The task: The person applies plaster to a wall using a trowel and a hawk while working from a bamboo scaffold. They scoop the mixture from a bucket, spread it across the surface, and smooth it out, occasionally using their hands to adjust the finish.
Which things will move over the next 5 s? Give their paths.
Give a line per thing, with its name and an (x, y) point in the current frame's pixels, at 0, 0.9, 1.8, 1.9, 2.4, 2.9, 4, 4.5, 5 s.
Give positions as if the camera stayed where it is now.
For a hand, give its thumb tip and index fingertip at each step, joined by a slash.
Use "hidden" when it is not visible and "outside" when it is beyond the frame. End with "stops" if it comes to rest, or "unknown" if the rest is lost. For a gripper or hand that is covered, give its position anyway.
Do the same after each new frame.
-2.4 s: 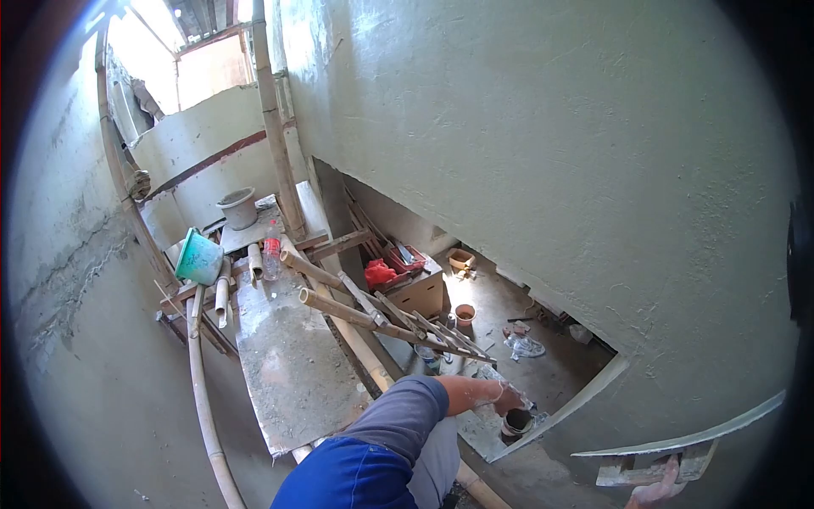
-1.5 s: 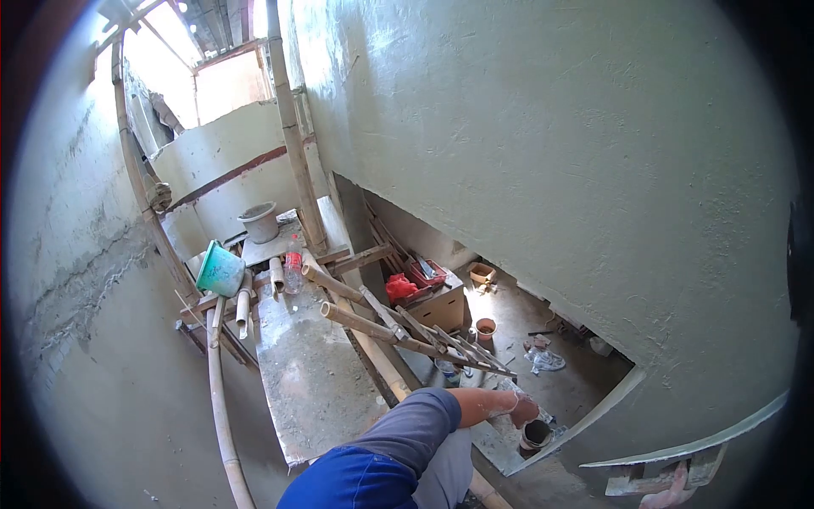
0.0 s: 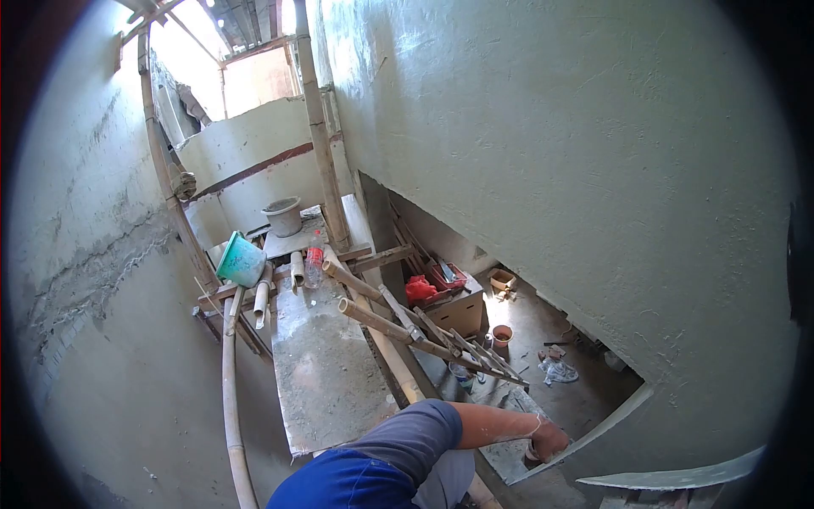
long plastering trowel with wooden handle: (674, 481) (666, 484) (657, 479) (658, 477) (654, 477) (664, 483) (717, 469) (683, 498) (632, 480)
left hand: (543, 459)/(552, 455) (540, 458)/(547, 453) (537, 450)/(539, 446) (538, 450)/(540, 446) (539, 449)/(540, 445) (536, 445)/(540, 446) (559, 449)/(561, 442) (546, 447)/(557, 441) (539, 435)/(547, 428)
right hand: (679, 493)/(688, 489) (675, 498)/(686, 494) (673, 489)/(686, 481) (672, 488)/(686, 480) (670, 485)/(683, 474) (668, 494)/(684, 480) (685, 496)/(701, 483) (670, 494)/(690, 479) (662, 467)/(684, 449)

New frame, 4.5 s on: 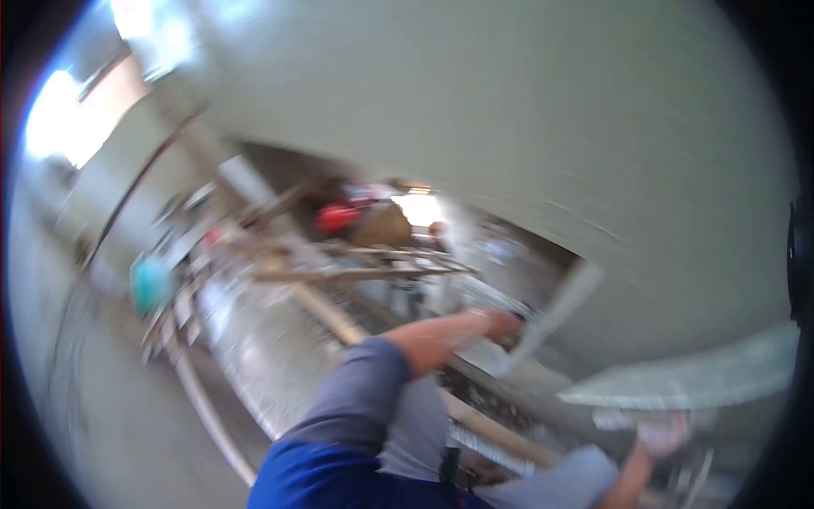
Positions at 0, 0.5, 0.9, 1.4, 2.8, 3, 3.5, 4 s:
long plastering trowel with wooden handle: (674, 388) (605, 374) (633, 367) (658, 372) (697, 395) (699, 395) (696, 391) (674, 387)
left hand: (499, 345)/(508, 334) (487, 333)/(494, 322) (492, 328)/(498, 318) (487, 339)/(496, 327) (585, 316)/(582, 260) (581, 321)/(586, 260) (580, 315)/(583, 256) (576, 322)/(583, 259)
right hand: (657, 386)/(676, 364) (636, 355)/(657, 329) (643, 358)/(667, 331) (663, 397)/(687, 371) (672, 426)/(700, 399) (670, 429)/(698, 396) (666, 426)/(701, 394) (662, 429)/(682, 404)

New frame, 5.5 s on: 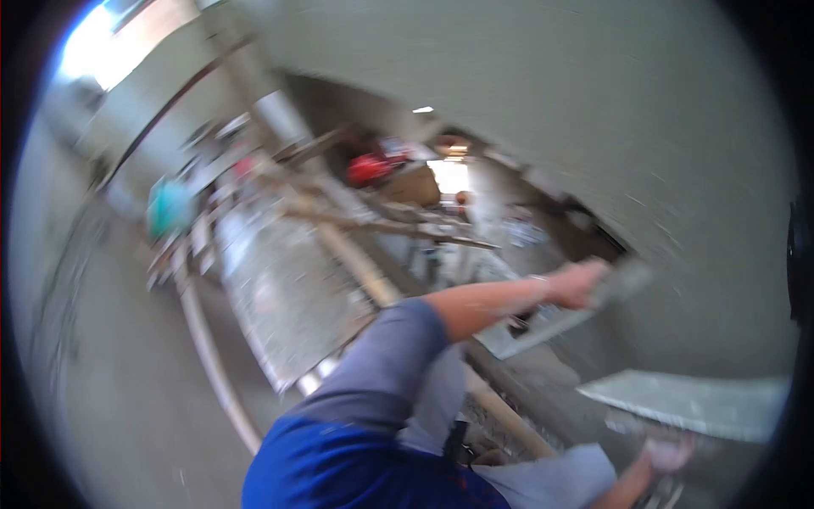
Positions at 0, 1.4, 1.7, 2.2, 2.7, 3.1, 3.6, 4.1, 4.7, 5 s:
long plastering trowel with wooden handle: (680, 407) (718, 411) (713, 416) (720, 421) (712, 430) (714, 423) (723, 419) stops
left hand: (592, 305)/(604, 273) (625, 301)/(634, 266) (633, 299)/(640, 260) (639, 313)/(639, 287) (613, 309)/(622, 276) (624, 329)/(637, 277) (627, 337)/(633, 290) (611, 337)/(614, 301) (611, 348)/(604, 314) (611, 337)/(622, 285)
right hand: (671, 423)/(690, 406) (693, 428)/(705, 416) (692, 427)/(701, 421) (707, 427)/(707, 428) (698, 433)/(699, 437) (697, 429)/(700, 431) stops

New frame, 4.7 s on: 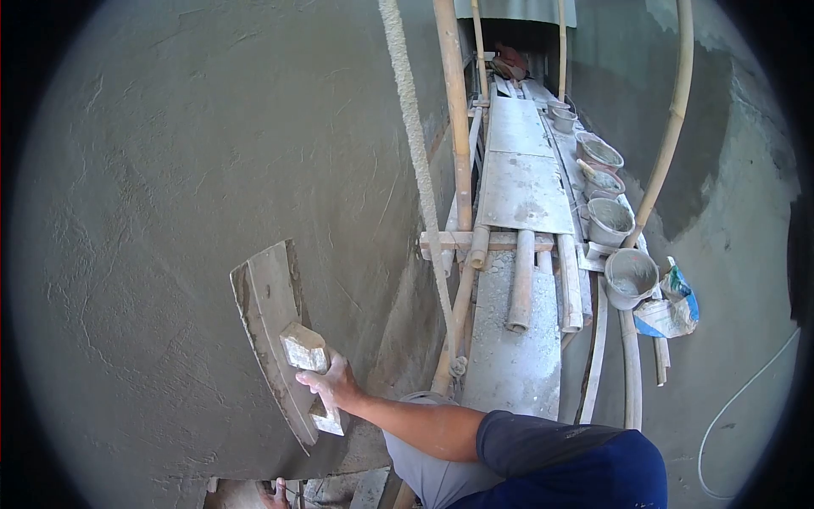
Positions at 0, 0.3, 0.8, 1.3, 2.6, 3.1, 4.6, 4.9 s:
left hand: (283, 481)/(267, 478) (277, 478)/(239, 469) (275, 479)/(235, 472) (276, 474)/(248, 467) (278, 476)/(262, 467) stops

